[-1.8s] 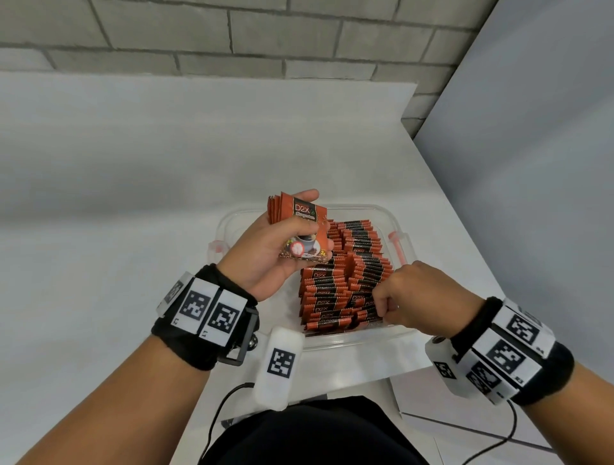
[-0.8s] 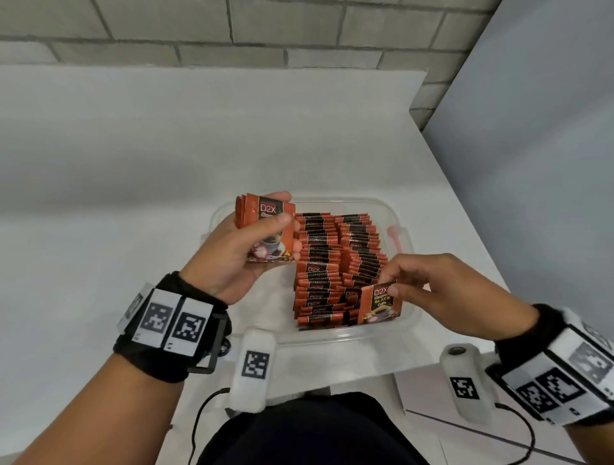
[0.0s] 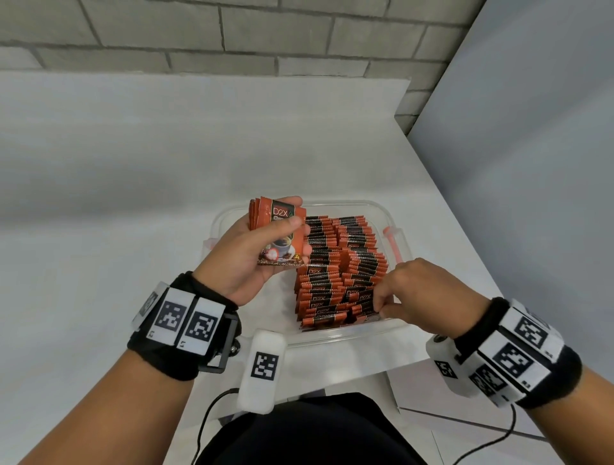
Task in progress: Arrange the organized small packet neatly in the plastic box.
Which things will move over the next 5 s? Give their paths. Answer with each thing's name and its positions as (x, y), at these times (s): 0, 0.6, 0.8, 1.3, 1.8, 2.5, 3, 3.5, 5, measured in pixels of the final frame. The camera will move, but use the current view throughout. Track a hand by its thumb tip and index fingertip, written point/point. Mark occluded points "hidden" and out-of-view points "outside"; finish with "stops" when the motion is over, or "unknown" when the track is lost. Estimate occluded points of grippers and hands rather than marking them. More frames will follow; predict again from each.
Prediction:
small stack of orange coffee packets: (278, 231) (275, 232) (276, 246) (286, 260) (289, 260) (292, 260) (290, 255) (291, 253) (286, 248)
left hand: (303, 220)/(307, 203) (294, 223)/(298, 208) (287, 241)/(294, 230) (296, 253)/(307, 252) (298, 253)/(309, 248) (297, 254)/(309, 246) (294, 249)/(305, 242) (296, 247)/(307, 242) (293, 241)/(304, 231)
right hand: (375, 304)/(368, 308) (365, 294)/(369, 281) (372, 252)/(381, 234) (371, 273)/(376, 263) (368, 269)/(371, 248) (360, 264)/(356, 246) (361, 256)/(369, 235) (357, 257)/(365, 236) (356, 237)/(373, 210)

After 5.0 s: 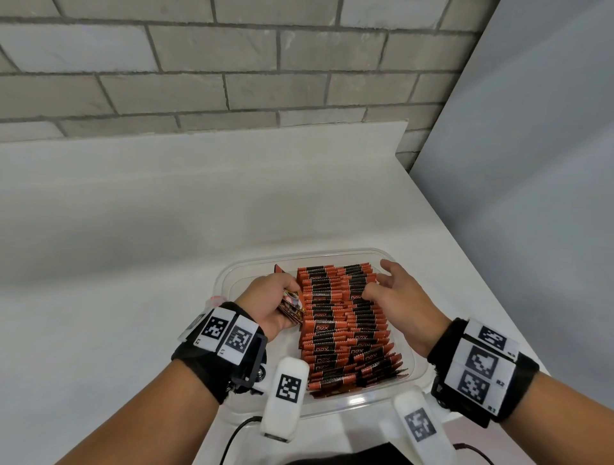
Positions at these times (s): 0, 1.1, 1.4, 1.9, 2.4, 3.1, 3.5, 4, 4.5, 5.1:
small stack of orange coffee packets: (291, 302) (290, 302) (290, 301) (298, 290) (298, 291) (262, 280) (262, 280) (261, 276) (263, 278) (269, 281)
orange coffee packet: hidden hidden hidden hidden (326, 305) (389, 347) (384, 368) (389, 376) (376, 380) hidden
left hand: (297, 295)/(308, 283) (298, 293)/(310, 284) (299, 291)/(310, 283) (316, 290)/(326, 273) (338, 302)/(340, 272) (278, 258)/(291, 248) (277, 259)/(290, 249) (275, 255)/(289, 246) (276, 257)/(290, 248) (275, 261)/(292, 253)
right hand: (362, 289)/(378, 257) (353, 274)/(332, 268) (353, 280)/(331, 265) (333, 280)/(326, 255) (335, 289)/(326, 262) (394, 327)/(389, 331) (392, 350)/(385, 357) (399, 361)/(391, 369) (385, 365)/(373, 369) (389, 365)/(392, 377)

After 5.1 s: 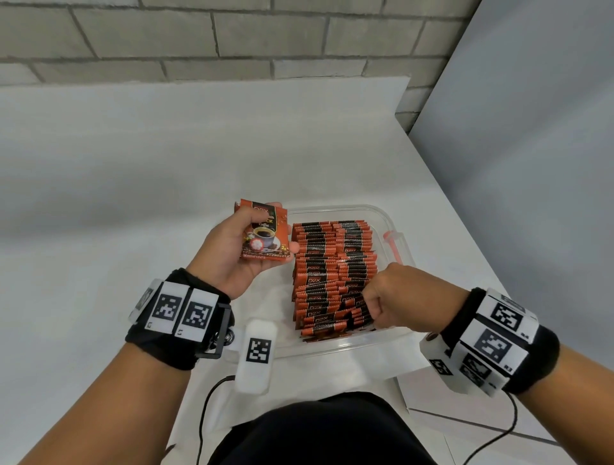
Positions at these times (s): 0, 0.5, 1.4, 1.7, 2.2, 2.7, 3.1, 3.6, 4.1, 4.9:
small stack of orange coffee packets: (263, 231) (285, 241) (253, 243) (256, 241) (267, 246) (282, 240) (269, 233) (274, 231) (272, 230) (278, 239)
orange coffee packet: hidden (304, 245) (322, 326) (319, 333) (317, 337) hidden hidden hidden hidden hidden
orange coffee packet: hidden hidden hidden hidden hidden (306, 251) (307, 234) (355, 263) (364, 326) hidden
left hand: (268, 211)/(286, 205) (306, 238)/(312, 218) (272, 221)/(282, 211) (274, 219)/(284, 208) (273, 228)/(290, 217) (312, 239)/(312, 223) (296, 212)/(299, 202) (304, 220)/(304, 205) (297, 213)/(302, 203) (300, 218)/(306, 217)
right hand: (378, 313)/(380, 323) (347, 260)/(343, 254) (324, 317)/(319, 320) (327, 328)/(320, 323) (323, 328)/(327, 333) (329, 237)/(326, 208) (314, 251)/(322, 243) (361, 255)/(350, 248) (377, 316)/(363, 323) (372, 320)/(371, 320)

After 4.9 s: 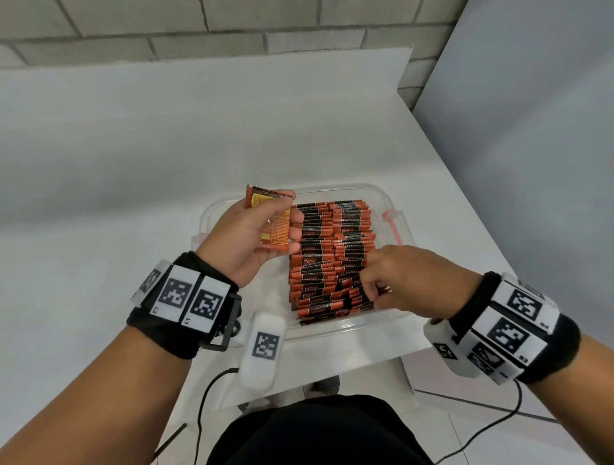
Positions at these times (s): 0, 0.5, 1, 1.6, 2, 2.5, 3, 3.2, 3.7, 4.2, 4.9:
orange coffee packet: hidden (315, 227) (319, 211) (375, 293) (370, 303) (367, 307) hidden hidden hidden hidden hidden
left hand: (293, 196)/(300, 195) (320, 224)/(322, 209) (314, 207)/(318, 191) (290, 213)/(284, 218) (296, 217)/(288, 226) (296, 219)/(288, 232) (297, 220)/(291, 234) (299, 218)/(292, 232) (297, 218)/(290, 232) (296, 213)/(291, 235) (299, 225)/(302, 256)
right hand: (371, 301)/(370, 301) (344, 222)/(338, 199) (337, 250)/(329, 203) (383, 278)/(369, 284) (377, 288)/(352, 289) (382, 290)/(376, 299) (382, 284)/(382, 295) (382, 284)/(381, 294) (384, 291)/(394, 307) (354, 209)/(363, 228) (355, 211)/(357, 234)

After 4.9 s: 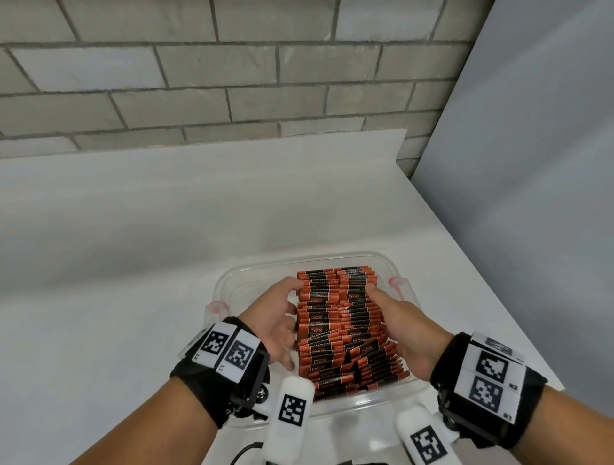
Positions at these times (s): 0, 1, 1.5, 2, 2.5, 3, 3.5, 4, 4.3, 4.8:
left hand: (308, 292)/(310, 322) (302, 269)/(300, 295) (304, 264)/(313, 291) (303, 261)/(317, 289) (306, 275)/(308, 306) (314, 289)/(327, 311) (315, 292)/(322, 317) (318, 311)/(330, 341) (317, 316)/(320, 343) (317, 317)/(317, 343)
right hand: (361, 280)/(365, 300) (360, 263)/(355, 286) (364, 260)/(347, 288) (361, 256)/(347, 289) (361, 259)/(366, 284) (361, 275)/(380, 289) (359, 277)/(370, 295) (357, 288)/(353, 315) (356, 290)/(357, 313) (352, 293)/(348, 319)

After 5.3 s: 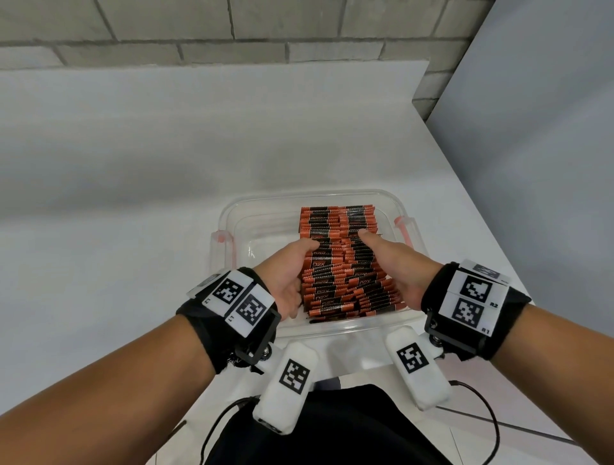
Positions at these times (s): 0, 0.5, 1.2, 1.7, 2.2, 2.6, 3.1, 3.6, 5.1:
clear plastic box with pink latches: (316, 263) (316, 263) (316, 263) (316, 263) (316, 263) (322, 263) (313, 244) (288, 187) (266, 105)
rows of orange and black packets: (344, 263) (344, 263) (344, 263) (341, 263) (346, 263) (346, 262) (335, 238) (307, 184) (284, 102)
left hand: (320, 248)/(329, 271) (322, 236)/(328, 261) (320, 217)/(332, 242) (307, 185)/(301, 219) (242, 187)/(254, 202) (219, 289)/(212, 280) (215, 266)/(202, 257) (208, 231)/(196, 212) (206, 130)/(196, 120)
right hand: (363, 232)/(355, 253) (363, 216)/(376, 233) (367, 200)/(356, 227) (365, 185)/(357, 211) (396, 194)/(391, 199) (413, 255)/(415, 244) (403, 237)/(404, 236) (374, 197)/(377, 188) (334, 117)/(339, 113)

